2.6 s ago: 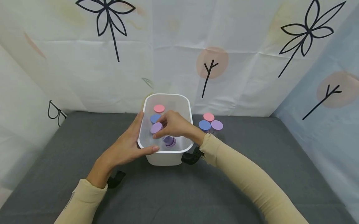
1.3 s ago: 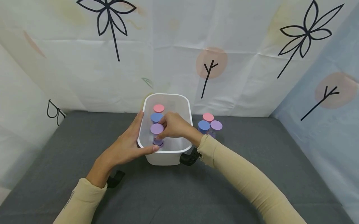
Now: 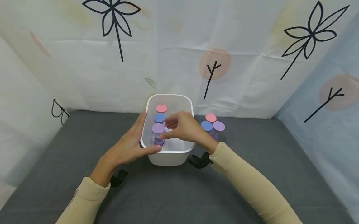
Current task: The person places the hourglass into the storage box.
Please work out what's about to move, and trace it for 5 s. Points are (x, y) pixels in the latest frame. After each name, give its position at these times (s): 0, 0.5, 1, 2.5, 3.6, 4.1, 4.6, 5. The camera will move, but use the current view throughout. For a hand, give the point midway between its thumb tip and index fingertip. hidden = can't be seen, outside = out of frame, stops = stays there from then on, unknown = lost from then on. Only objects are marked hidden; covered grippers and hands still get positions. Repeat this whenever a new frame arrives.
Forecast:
purple hourglass: (217, 132) (217, 132) (217, 132) (217, 132) (217, 133) (230, 122) (238, 116) (221, 121)
right hand: (161, 131) (174, 133) (187, 131) (215, 126) (216, 129) (231, 118) (239, 106) (220, 113)

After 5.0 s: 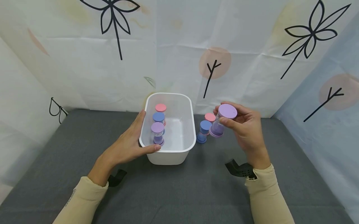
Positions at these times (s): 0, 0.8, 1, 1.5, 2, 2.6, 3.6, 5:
purple hourglass: (222, 121) (191, 125) (176, 126) (161, 135) (162, 142) (158, 143) stops
right hand: (220, 112) (184, 120) (167, 122) (149, 135) (153, 144) (155, 146) (152, 145) (163, 136)

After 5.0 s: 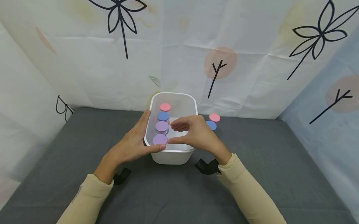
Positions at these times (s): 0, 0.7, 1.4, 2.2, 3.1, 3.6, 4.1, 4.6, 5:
blue hourglass: (210, 128) (210, 128) (210, 128) (210, 128) (207, 134) (227, 117) (218, 119) (193, 127) (184, 135)
right hand: (168, 135) (191, 129) (215, 117) (211, 126) (204, 130) (224, 111) (212, 112) (186, 123) (176, 132)

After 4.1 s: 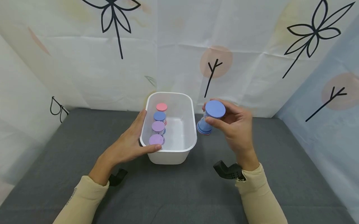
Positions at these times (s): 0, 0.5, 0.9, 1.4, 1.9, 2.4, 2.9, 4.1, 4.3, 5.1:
blue hourglass: (210, 118) (186, 127) (179, 134) (177, 138) (172, 140) stops
right hand: (207, 111) (181, 123) (172, 132) (168, 139) (168, 143) (168, 143) (168, 143) (168, 141) (169, 138) (185, 123)

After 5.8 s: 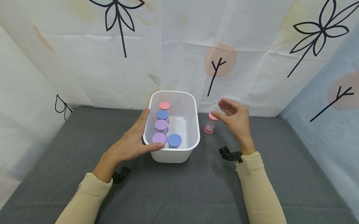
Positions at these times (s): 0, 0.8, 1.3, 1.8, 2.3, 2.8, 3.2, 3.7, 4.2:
pink hourglass: (211, 123) (212, 123) (216, 114) (218, 112) (206, 110) (184, 116) (182, 122) (180, 124) (175, 125)
right hand: (216, 107) (211, 118) (218, 107) (218, 103) (203, 104) (176, 112) (172, 119) stops

